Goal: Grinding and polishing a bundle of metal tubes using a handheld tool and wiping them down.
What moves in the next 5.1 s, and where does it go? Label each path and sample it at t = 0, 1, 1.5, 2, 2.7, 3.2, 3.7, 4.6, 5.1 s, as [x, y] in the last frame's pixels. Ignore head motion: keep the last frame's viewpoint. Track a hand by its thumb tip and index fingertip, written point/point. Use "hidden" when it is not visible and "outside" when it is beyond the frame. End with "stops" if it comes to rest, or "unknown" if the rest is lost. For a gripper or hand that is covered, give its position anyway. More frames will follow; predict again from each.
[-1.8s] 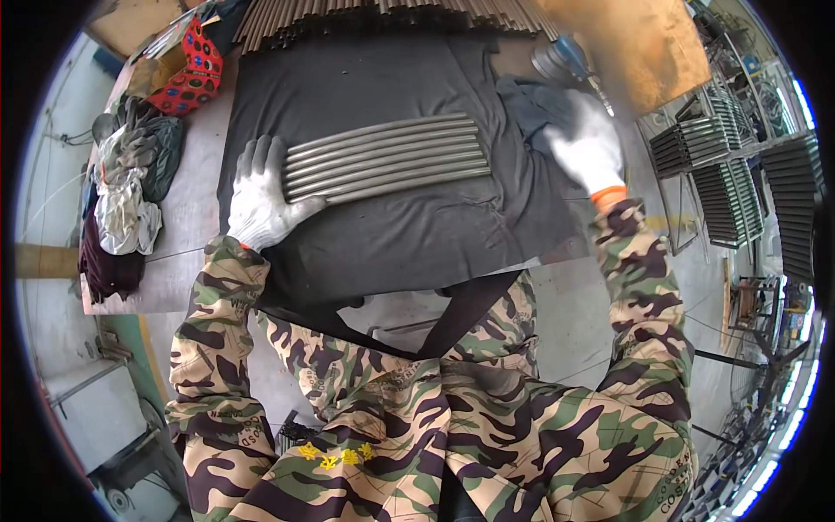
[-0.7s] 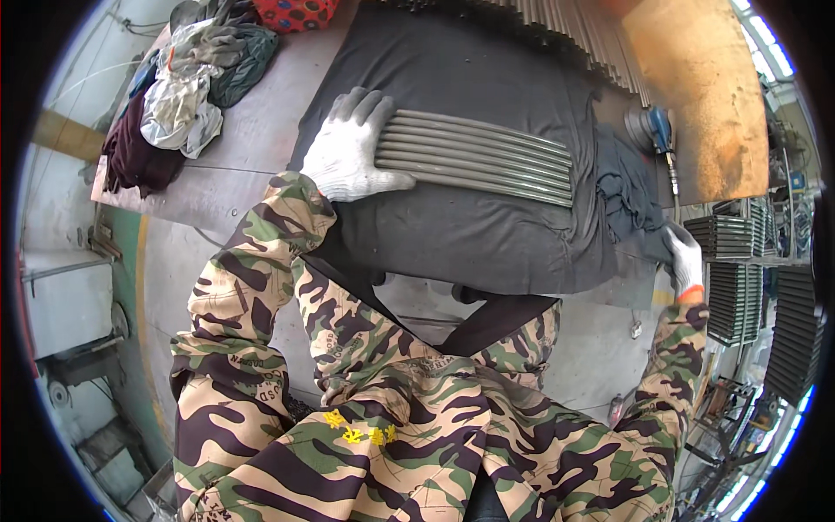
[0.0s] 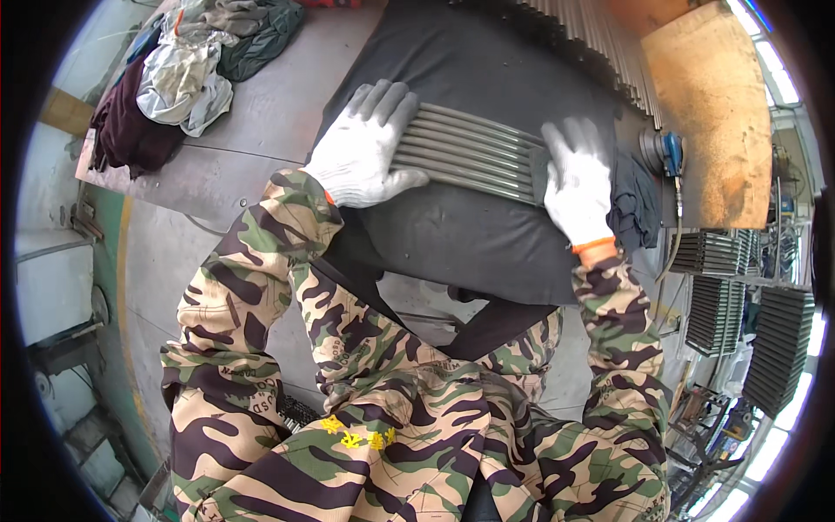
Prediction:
bundle of metal tubes: [470, 151] [478, 160] [486, 172] [501, 175] [498, 181] [498, 186] [507, 188] [483, 174] [493, 176]
dark green scouring pad: [543, 175] [566, 175] hidden hidden hidden hidden hidden hidden hidden
left hand: [421, 173]/[418, 94] [409, 149]/[412, 91] [382, 163]/[391, 106] [392, 164]/[399, 106] [405, 185]/[413, 112] [415, 188]/[425, 116] [404, 186]/[412, 117] [407, 179]/[416, 112] [346, 141]/[350, 91]
right hand: [553, 167]/[550, 136] [559, 177]/[572, 146] [455, 153]/[463, 116] [409, 140]/[417, 107] [456, 174]/[465, 118] [442, 174]/[457, 113] [418, 164]/[430, 109] [488, 203]/[507, 135] [363, 198]/[363, 142]

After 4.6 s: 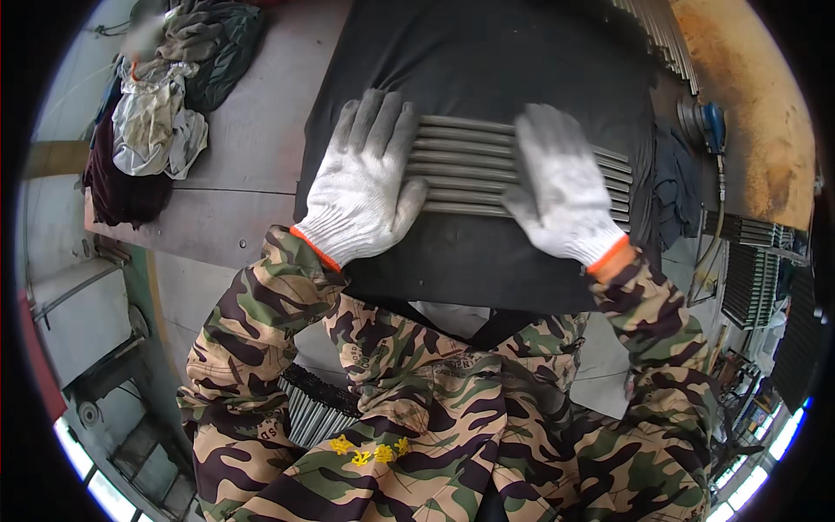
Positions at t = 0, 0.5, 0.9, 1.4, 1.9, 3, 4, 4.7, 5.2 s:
bundle of metal tubes: [493, 167] [503, 173] [487, 165] [482, 159] [475, 159] [506, 166] [498, 180] [501, 188] [507, 190]
left hand: [409, 181]/[407, 106] [328, 161]/[324, 100] [409, 179]/[413, 108] [421, 174]/[421, 100] [420, 174]/[422, 100] [420, 170]/[408, 93] [428, 192]/[418, 109] [413, 210]/[413, 130] [406, 210]/[408, 134]
right hand: [504, 197]/[517, 120] [364, 210]/[353, 151] [518, 213]/[548, 143] [477, 200]/[490, 120] [478, 205]/[489, 127] [427, 218]/[445, 129] [478, 211]/[506, 133] [473, 195]/[484, 126] [452, 196]/[450, 129]

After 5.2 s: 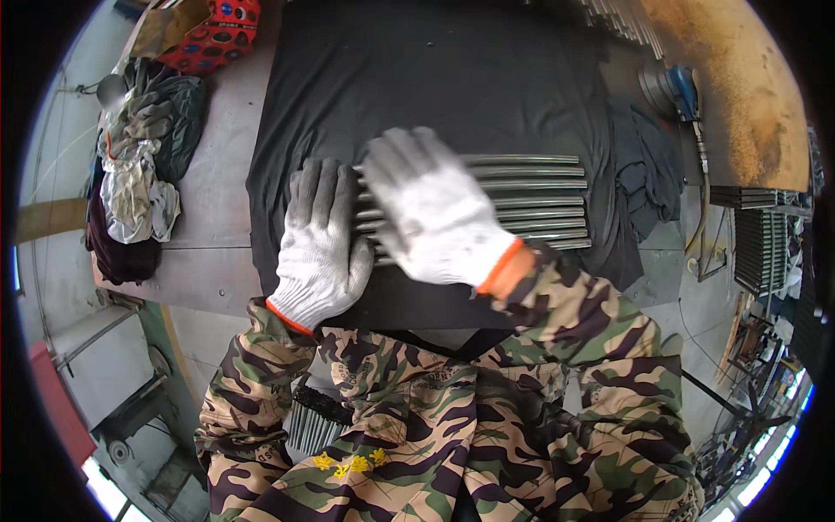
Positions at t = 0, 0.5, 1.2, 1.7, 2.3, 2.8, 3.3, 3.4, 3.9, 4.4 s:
bundle of metal tubes: [457, 206] [464, 209] [464, 202] [458, 210] [419, 220] [441, 210] [438, 208] [452, 206] [465, 192] [465, 173]
dark green scouring pad: hidden hidden [624, 196] [595, 211] hidden hidden hidden hidden [636, 268] [668, 257]
left hand: [358, 242]/[345, 168] [357, 243]/[344, 168] [368, 216]/[344, 133] [378, 230]/[354, 150] [276, 236]/[249, 162] [373, 230]/[344, 157] [346, 232]/[319, 168] [355, 228]/[323, 164] [428, 238]/[401, 140] [420, 220]/[402, 126]
right hand: [399, 222]/[386, 154] [437, 217]/[429, 147] [614, 196]/[634, 148] [577, 223]/[600, 167] [315, 262]/[293, 213] [479, 202]/[489, 132] [536, 192]/[540, 138] [586, 196]/[599, 148] [622, 267]/[644, 227] [664, 246]/[677, 220]

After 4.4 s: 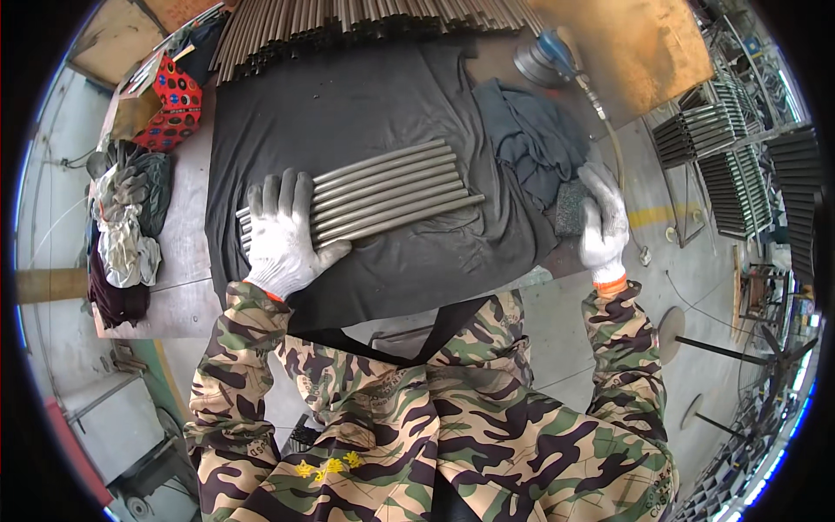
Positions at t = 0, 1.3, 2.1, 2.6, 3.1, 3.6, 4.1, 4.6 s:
bundle of metal tubes: [363, 197] [347, 200] [391, 197] [343, 200] [372, 194] [331, 203] [332, 202] [366, 211]
blue-grey wiping rag: [532, 138] [558, 100] [365, 155] [438, 125] [351, 153] [429, 157] [396, 160] [349, 160]
left hand: [339, 244]/[303, 173] [298, 240]/[265, 194] [278, 245]/[250, 201] [289, 217]/[258, 179] [275, 231]/[244, 186] [291, 225]/[258, 181] [291, 232]/[253, 189] [296, 251]/[255, 204]
right hand: [574, 203]/[580, 174] [603, 59]/[598, 45] [305, 228]/[295, 194] [452, 109]/[449, 80] [288, 232]/[280, 204] [406, 168]/[399, 147] [362, 160]/[361, 138] [271, 219]/[273, 191]

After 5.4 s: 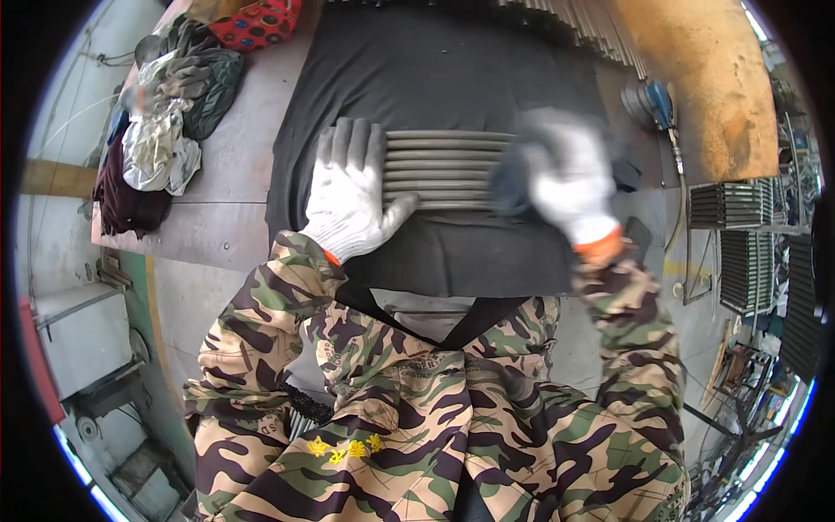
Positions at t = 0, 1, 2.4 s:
bundle of metal tubes: [447, 170] [457, 156] [442, 166]
blue-grey wiping rag: [528, 172] [616, 151] [616, 151]
left hand: [406, 197]/[381, 129] [386, 196]/[376, 115] [390, 205]/[366, 144]
right hand: [531, 146]/[531, 125] [553, 199]/[564, 179] [502, 194]/[498, 152]

